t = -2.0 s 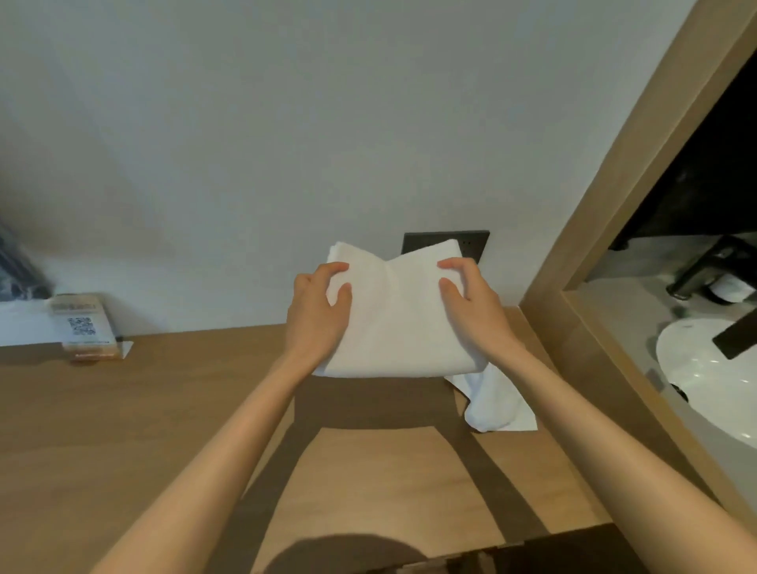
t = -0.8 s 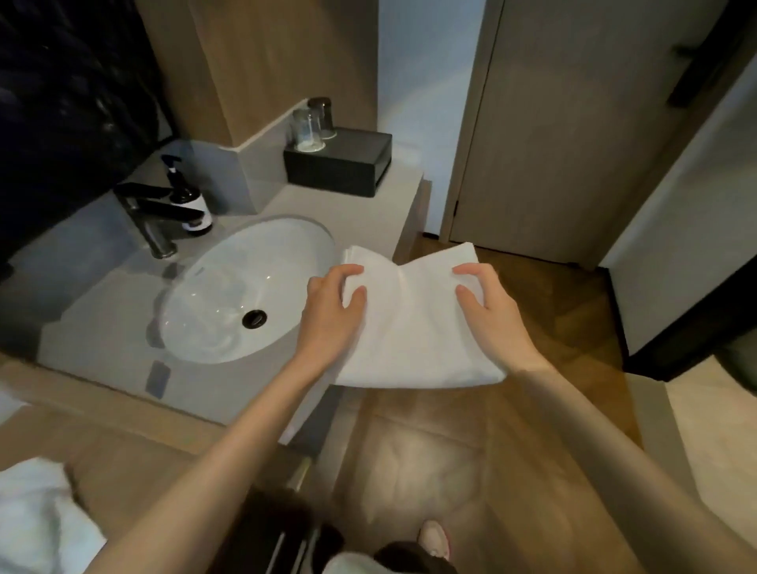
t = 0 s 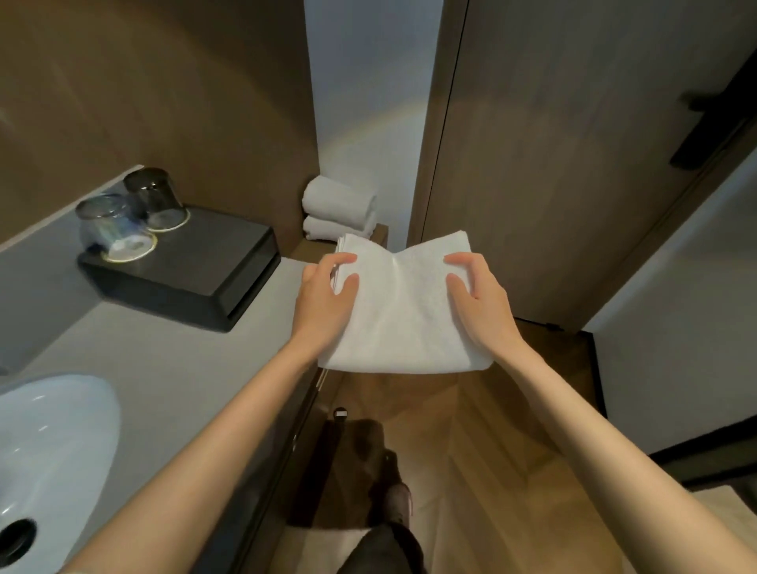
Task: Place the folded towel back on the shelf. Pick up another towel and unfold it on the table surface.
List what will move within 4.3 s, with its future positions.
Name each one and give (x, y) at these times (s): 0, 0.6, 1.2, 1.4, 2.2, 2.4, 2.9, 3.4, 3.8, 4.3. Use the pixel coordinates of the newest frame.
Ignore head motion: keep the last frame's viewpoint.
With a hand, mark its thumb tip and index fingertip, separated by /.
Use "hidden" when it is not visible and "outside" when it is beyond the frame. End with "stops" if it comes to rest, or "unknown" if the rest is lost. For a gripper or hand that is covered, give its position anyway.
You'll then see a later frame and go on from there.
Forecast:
white towel: (403, 311) (409, 215) (358, 195) (345, 194) (330, 209) (331, 199) (326, 198) (326, 198) hidden hidden
left hand: (353, 270)/(355, 253) (390, 168)/(388, 159) (353, 158)/(344, 153) (339, 162)/(331, 154) (326, 178)/(316, 178) (328, 167)/(320, 166) (347, 158)/(332, 160) (415, 247)/(395, 255) (459, 393)/(428, 416) unknown
right hand: (450, 271)/(446, 257) (445, 154)/(439, 148) (377, 135)/(368, 134) (360, 138)/(351, 138) (344, 172)/(336, 170) (342, 159)/(333, 159) (349, 144)/(337, 149) (398, 220)/(386, 231) (408, 347)/(393, 368) outside

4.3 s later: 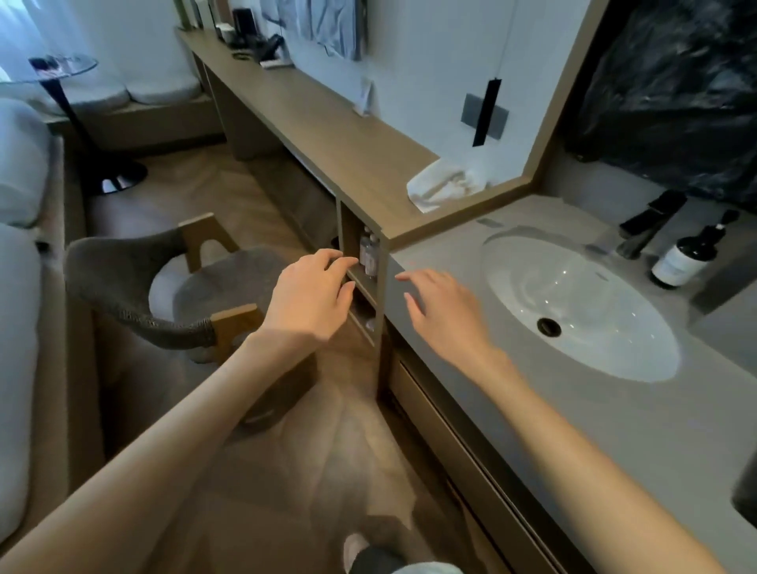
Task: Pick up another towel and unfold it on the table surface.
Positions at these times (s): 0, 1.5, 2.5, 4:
white towel: (444, 185) (444, 185) (435, 148) (390, 116)
left hand: (353, 276)/(356, 249) (397, 174)/(416, 162) (406, 180)/(423, 165) (412, 59)/(424, 58)
right hand: (405, 293)/(397, 273) (421, 191)/(429, 181) (433, 149)/(438, 141) (452, 76)/(451, 67)

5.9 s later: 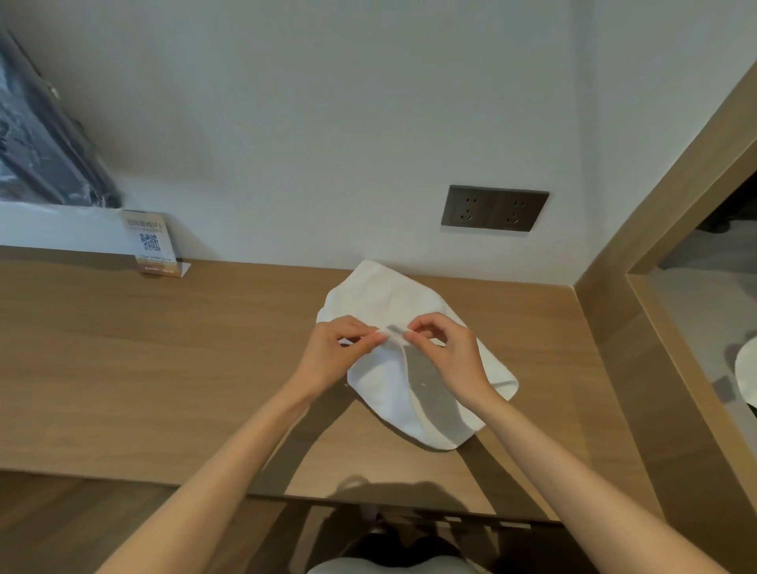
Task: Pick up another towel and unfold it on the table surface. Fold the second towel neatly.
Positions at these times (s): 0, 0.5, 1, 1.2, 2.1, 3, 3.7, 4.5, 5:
white towel: (408, 353) (410, 349) (406, 348) (405, 315) (424, 258) (434, 234) (439, 347) (426, 389) (424, 384)
left hand: (383, 337)/(388, 337) (398, 320)/(400, 323) (391, 289)/(395, 280) (377, 230)/(384, 221) (260, 165)/(255, 159) (297, 120)/(304, 129) (366, 325)/(374, 339) (357, 315)/(360, 333) (384, 303)/(377, 310)
right hand: (406, 332)/(408, 333) (413, 319)/(412, 317) (416, 321)/(418, 302) (440, 321)/(439, 305) (598, 158)/(610, 128) (599, 151)/(594, 131) (561, 335)/(557, 358) (477, 361)/(471, 354) (460, 352)/(456, 337)

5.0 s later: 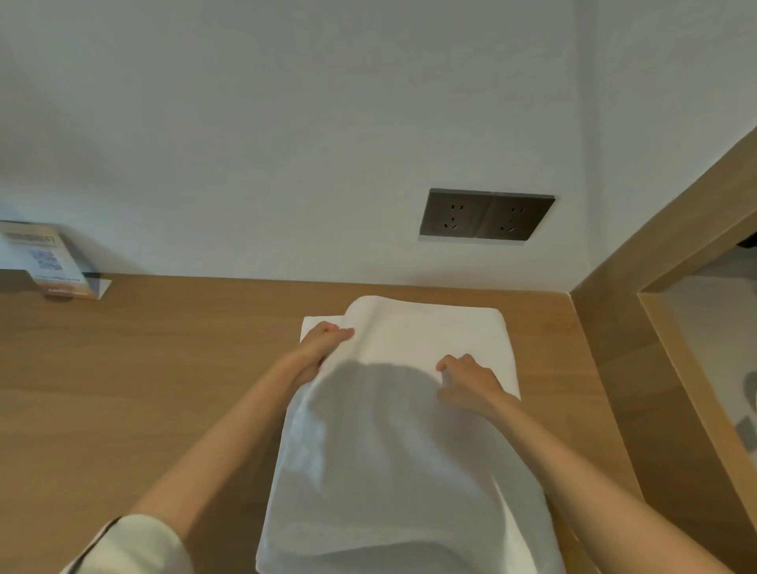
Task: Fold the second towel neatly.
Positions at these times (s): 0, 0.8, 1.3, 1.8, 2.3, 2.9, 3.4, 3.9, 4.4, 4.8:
white towel: (402, 432) (398, 428) (395, 436) (399, 441) (399, 442) (398, 446) (400, 435) (400, 437) (388, 411) (458, 250)
left hand: (352, 332)/(344, 339) (313, 326)/(298, 319) (307, 355)/(309, 342) (295, 348)/(292, 346) (296, 348)/(290, 347) (294, 349)/(282, 348) (309, 329)/(315, 316) (297, 338)/(304, 322) (269, 286)/(283, 263) (162, 105)/(187, 78)
right hand: (444, 390)/(440, 367) (450, 378)/(447, 354) (473, 378)/(477, 362) (489, 377)/(490, 370) (364, 441)/(359, 412) (373, 427)/(371, 430) (452, 331)/(437, 311) (461, 336)/(456, 323) (492, 282)/(494, 280) outside/(727, 134)

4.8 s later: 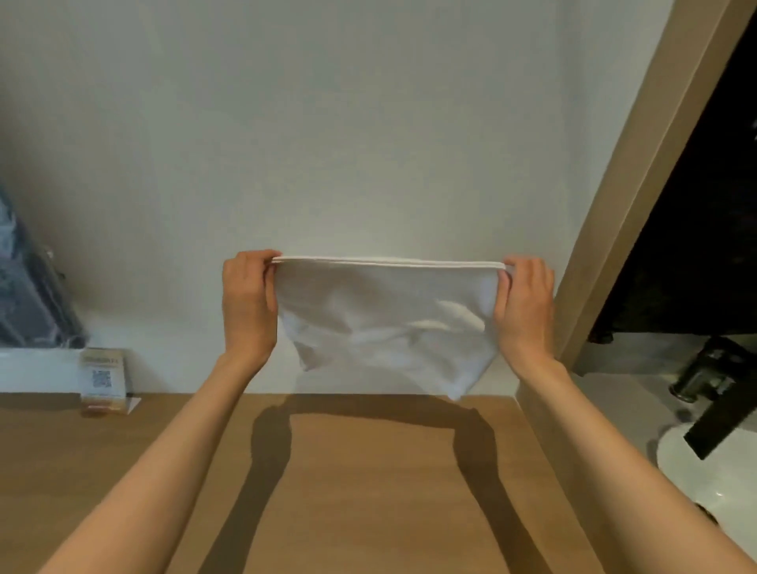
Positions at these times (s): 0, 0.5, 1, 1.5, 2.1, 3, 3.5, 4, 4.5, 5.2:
white towel: (387, 317) (395, 392) (389, 396) (398, 391) (396, 502) (390, 490) stops
left hand: (266, 270)/(275, 260) (267, 258)/(268, 252) (270, 298)/(277, 300) (293, 357)/(299, 356) (304, 452)/(301, 461) (308, 429)/(301, 437) (355, 441)/(356, 431) (383, 459)/(381, 433) (343, 465)/(341, 439) (342, 499)/(328, 465)
right hand: (500, 273)/(499, 275) (526, 271)/(521, 272) (490, 301)/(494, 303) (502, 363)/(500, 363) (484, 465)/(485, 476) (467, 434)/(466, 432) (423, 439)/(413, 421) (392, 458)/(391, 431) (442, 460)/(449, 435) (444, 517)/(458, 486)

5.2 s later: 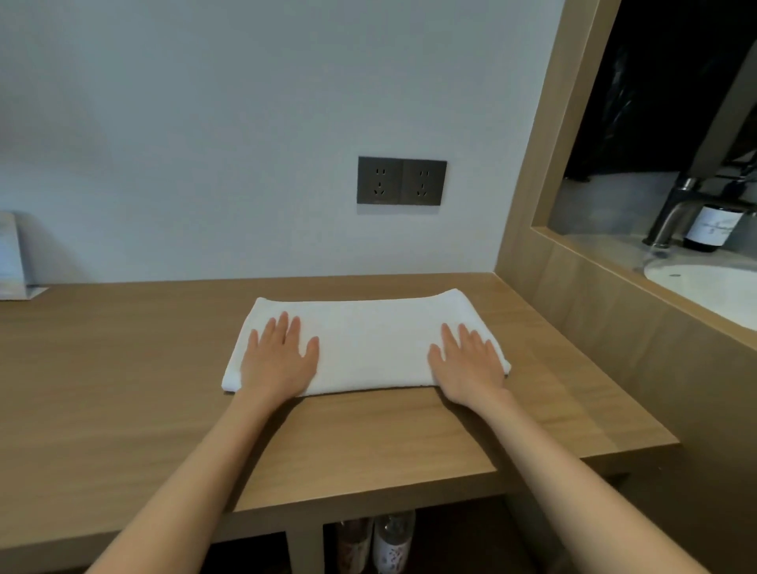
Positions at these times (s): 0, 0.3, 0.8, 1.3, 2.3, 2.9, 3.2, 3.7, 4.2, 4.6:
white towel: (369, 343) (369, 343) (353, 344) (387, 369) (405, 392) (380, 343) (375, 351) (373, 350) (371, 334) (373, 338)
left hand: (312, 337)/(293, 314) (310, 343)/(294, 319) (274, 357)/(270, 351) (389, 436)/(404, 443) (329, 393)/(341, 385) (329, 290)/(326, 294) (320, 304)/(312, 312) (321, 303)/(308, 309) (322, 285)/(317, 298) (329, 294)/(334, 276)
right hand: (433, 344)/(446, 323) (479, 350)/(492, 330) (373, 378)/(359, 375) (438, 364)/(425, 360) (475, 383)/(473, 366) (433, 293)/(435, 304) (427, 311)/(433, 320) (430, 313)/(417, 298) (425, 299)/(415, 283) (403, 297)/(393, 276)

